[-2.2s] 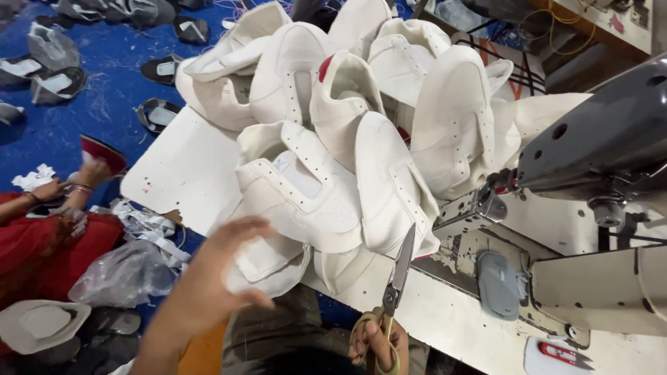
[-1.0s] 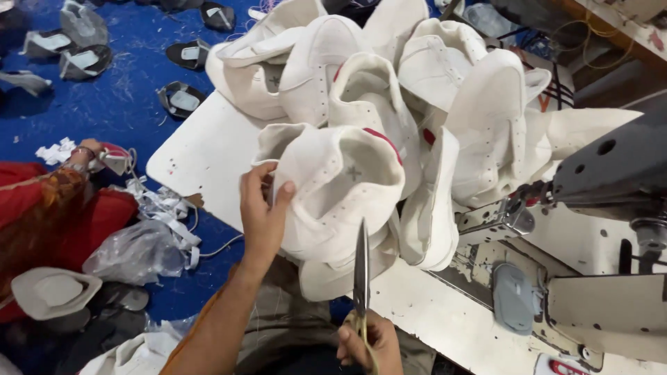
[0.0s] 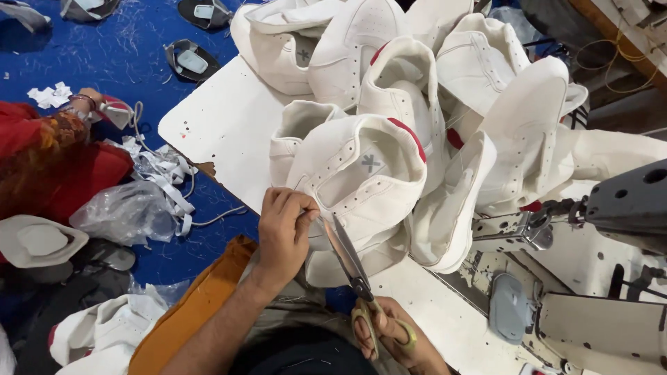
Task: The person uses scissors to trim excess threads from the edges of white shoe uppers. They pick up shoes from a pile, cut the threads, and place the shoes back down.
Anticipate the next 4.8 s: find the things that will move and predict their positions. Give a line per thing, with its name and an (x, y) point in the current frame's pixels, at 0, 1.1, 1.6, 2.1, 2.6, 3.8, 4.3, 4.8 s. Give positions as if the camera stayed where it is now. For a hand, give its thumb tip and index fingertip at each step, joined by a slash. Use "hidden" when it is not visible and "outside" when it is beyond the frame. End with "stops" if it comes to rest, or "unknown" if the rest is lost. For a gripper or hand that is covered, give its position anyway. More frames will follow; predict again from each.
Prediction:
large scissors with brass handles: (361, 286) (370, 228) (403, 331) (381, 297) (371, 272) (385, 277) (363, 282) (353, 294)
white shoe upper with red heel tab: (356, 182) (344, 187) (395, 187) (389, 186) (384, 184) (393, 191) (390, 187) (376, 186)
left hand: (317, 208)/(311, 208) (277, 233)/(263, 213) (317, 242)/(314, 235) (353, 219)/(365, 194) (351, 192)/(346, 191) (338, 201)/(340, 177) (343, 201)/(338, 197) (345, 170)/(331, 134)
right hand: (382, 312)/(366, 330) (402, 271)/(370, 282) (374, 358)/(378, 352) (372, 333)/(366, 339) (395, 297)/(374, 324) (416, 307)/(372, 322) (394, 304)/(362, 326) (358, 321)/(355, 344)

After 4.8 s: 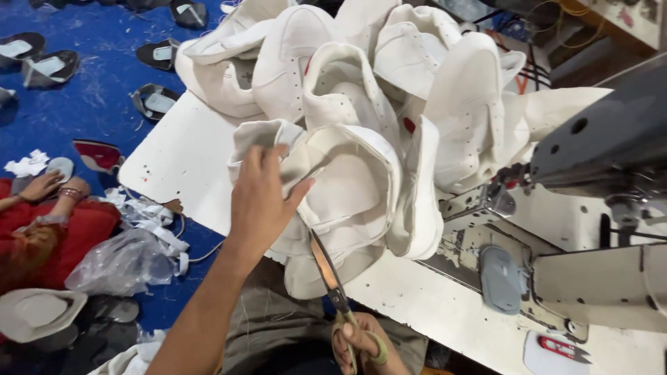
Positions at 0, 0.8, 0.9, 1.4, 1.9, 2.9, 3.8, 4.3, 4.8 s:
large scissors with brass handles: (338, 298) (360, 276) (363, 266) (343, 276) (343, 253) (371, 312) (341, 268) (336, 245) (326, 224)
white shoe upper with red heel tab: (261, 141) (261, 141) (291, 182) (232, 186) (258, 201) (171, 152) (261, 99) (274, 140) (257, 148)
white shoe upper with red heel tab: (323, 273) (323, 273) (323, 273) (280, 262) (287, 275) (296, 225) (328, 188) (319, 242) (319, 242)
left hand: (304, 181)/(284, 149) (262, 227)/(249, 210) (267, 229)/(258, 215) (210, 223)/(202, 200) (216, 232)/(224, 217) (251, 193)/(232, 157) (281, 138)/(268, 107) (258, 153)/(248, 135) (226, 169)/(210, 137)
right hand: (345, 323)/(348, 347) (359, 302)/(349, 307) (359, 293)/(352, 291) (352, 304)/(340, 317) (355, 267)/(334, 294) (390, 355)/(352, 336) (384, 288)/(341, 323) (362, 264)/(332, 289) (340, 226)/(326, 253)

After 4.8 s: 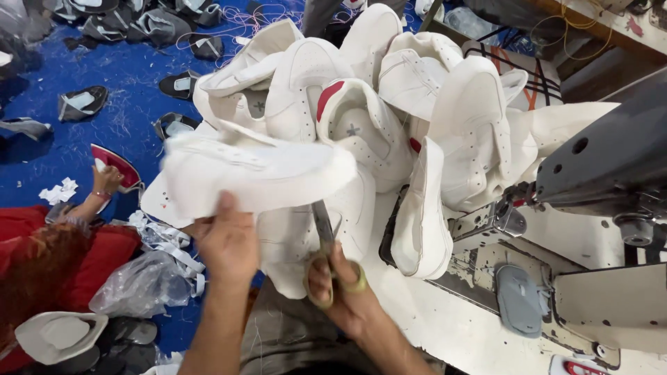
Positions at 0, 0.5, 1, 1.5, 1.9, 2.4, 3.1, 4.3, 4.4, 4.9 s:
large scissors with brass handles: (327, 245) (379, 317) (345, 302) (329, 288) (332, 291) (317, 282) (322, 290) (282, 288) (279, 286) (263, 276)
white shoe upper with red heel tab: (255, 175) (304, 220) (315, 217) (319, 215) (315, 224) (313, 225) (308, 231) (232, 207) stops
left hand: (227, 195)/(211, 164) (282, 189)/(279, 175) (296, 254)/(278, 230) (291, 228)/(282, 229) (277, 230)/(269, 224) (276, 229)/(275, 230) (243, 269)/(247, 288) (234, 241)/(237, 223) (238, 239)/(237, 229) (226, 221)/(222, 218)
right hand: (341, 246)/(328, 273) (353, 346)/(358, 349) (343, 333)/(348, 352) (361, 293)/(337, 335) (361, 293)/(346, 344) (346, 279)/(326, 333) (353, 298)/(328, 345) (280, 312)/(284, 338) (286, 307)/(283, 335) (280, 286)/(278, 317)

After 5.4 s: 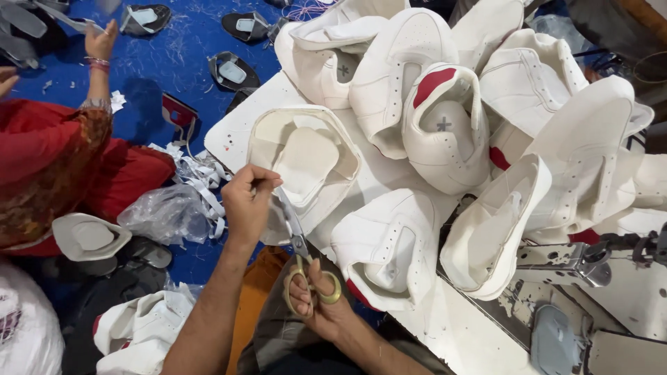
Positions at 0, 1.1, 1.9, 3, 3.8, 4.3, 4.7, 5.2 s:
large scissors with brass handles: (299, 245) (352, 297) (306, 326) (412, 322) (410, 304) (383, 299) (375, 285) (369, 282)
white shoe upper with red heel tab: (302, 172) (300, 181) (147, 194) hidden hidden hidden hidden hidden
white shoe upper with red heel tab: (386, 248) (386, 248) (386, 248) (348, 216) (389, 215) (384, 202) (381, 206) (381, 208)
left hand: (274, 177)/(272, 177) (281, 249)/(277, 229) (219, 235)/(238, 201) (332, 279)/(338, 265) (368, 282)/(359, 235) (358, 228)/(361, 218) (341, 212)/(344, 212) (339, 206)/(338, 200)
right hand: (319, 261)/(305, 289) (349, 336)/(344, 346) (315, 368)/(324, 363) (395, 338)/(387, 352) (388, 317)/(384, 326) (402, 324)/(375, 341) (395, 304)/(378, 327) (400, 302)/(366, 321)

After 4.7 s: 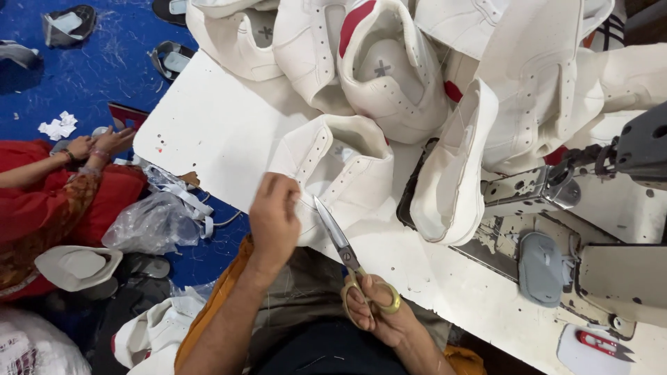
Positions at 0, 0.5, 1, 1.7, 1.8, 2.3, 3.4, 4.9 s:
large scissors with brass handles: (348, 257) (340, 257) (348, 253) (330, 277) (335, 266) (359, 258) (395, 294) (371, 283)
white shoe upper with red heel tab: (331, 177) (331, 179) (322, 185) (343, 186) (351, 188) (358, 199) (333, 203) (339, 178)
left hand: (296, 191)/(298, 191) (293, 186)/(289, 180) (242, 219)/(227, 210) (290, 239)/(277, 220) (295, 244)/(283, 228) (294, 252)/(287, 233) (274, 229)/(268, 239) (339, 229)/(328, 201)
right hand: (371, 273)/(361, 297) (373, 271)/(346, 296) (387, 277)/(351, 293) (395, 285)/(326, 329) (404, 278)/(328, 326) (401, 298)/(375, 323) (452, 327)/(411, 360) (357, 316)/(363, 328)

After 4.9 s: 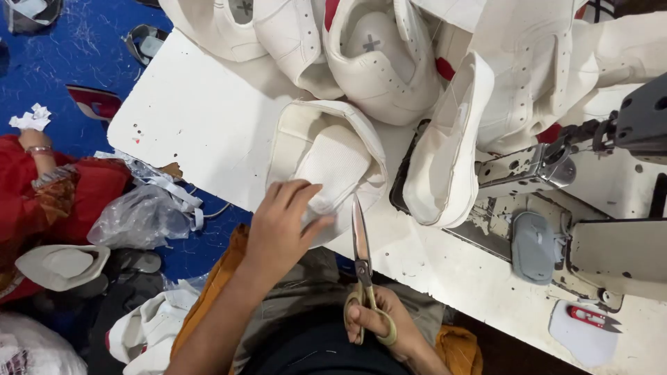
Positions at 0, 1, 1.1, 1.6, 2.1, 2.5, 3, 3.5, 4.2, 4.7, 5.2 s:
large scissors with brass handles: (364, 271) (332, 257) (332, 247) (338, 256) (341, 267) (394, 301) (379, 263) (373, 263) (433, 299) (419, 246) (417, 193)
white shoe upper with red heel tab: (326, 167) (325, 177) (325, 174) (323, 178) (328, 173) (321, 174) (320, 185) (99, 276) hidden hidden hidden
white shoe upper with red heel tab: (448, 146) (448, 146) (448, 146) (448, 146) (448, 146) (448, 146) (448, 146) (448, 146) (468, 150) (375, 163) (376, 162)
left hand: (328, 219)/(316, 190) (295, 188)/(291, 187) (276, 186)/(276, 185) (281, 212)/(260, 191) (292, 209)/(296, 203) (276, 224)/(277, 223) (281, 207)/(256, 186) (204, 195)/(209, 168) (466, 193)/(446, 139) (360, 203)/(351, 186) (358, 202)/(351, 186)
right hand: (350, 304)/(357, 316) (360, 267)/(342, 301) (358, 264)/(341, 293) (357, 278)/(344, 304) (380, 272)/(357, 310) (400, 329)/(401, 339) (359, 295)/(371, 297) (357, 285)/(361, 293) (376, 283)/(381, 283) (413, 281)/(396, 265) (416, 210)/(400, 218)

